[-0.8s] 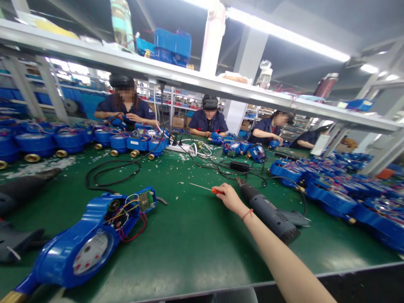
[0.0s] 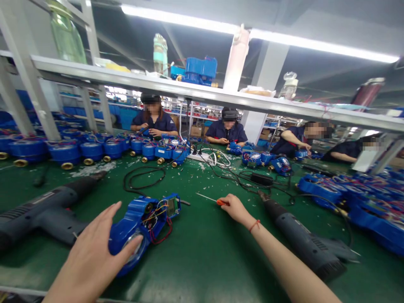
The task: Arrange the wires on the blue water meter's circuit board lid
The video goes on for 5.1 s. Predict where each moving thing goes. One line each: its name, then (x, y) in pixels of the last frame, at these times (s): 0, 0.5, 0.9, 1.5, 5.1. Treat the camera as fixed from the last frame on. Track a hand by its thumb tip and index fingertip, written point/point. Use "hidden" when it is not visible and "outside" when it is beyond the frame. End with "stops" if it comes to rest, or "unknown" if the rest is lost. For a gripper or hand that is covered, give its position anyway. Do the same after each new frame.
blue water meter with exposed wires: (129, 228) (127, 225) (113, 222) (116, 223) (78, 253)
orange-handled screwdriver: (220, 202) (201, 240) (193, 216) (204, 203) (171, 212)
right hand: (218, 208)/(219, 208) (206, 242)/(198, 239) (194, 220)/(193, 226) (203, 198)/(206, 198) (178, 213)/(180, 209)

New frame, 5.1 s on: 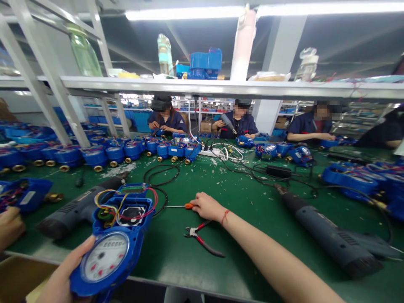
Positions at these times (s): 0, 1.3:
blue water meter with exposed wires: (117, 240) (166, 211)
orange-handled screwdriver: (189, 206) (260, 244)
left hand: (103, 238)/(111, 234) (166, 196)/(160, 189)
right hand: (195, 207)/(196, 203) (269, 245)/(260, 240)

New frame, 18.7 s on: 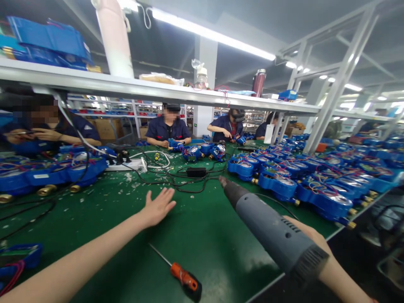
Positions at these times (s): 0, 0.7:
left hand: (176, 205)/(175, 194) (196, 211)/(197, 198)

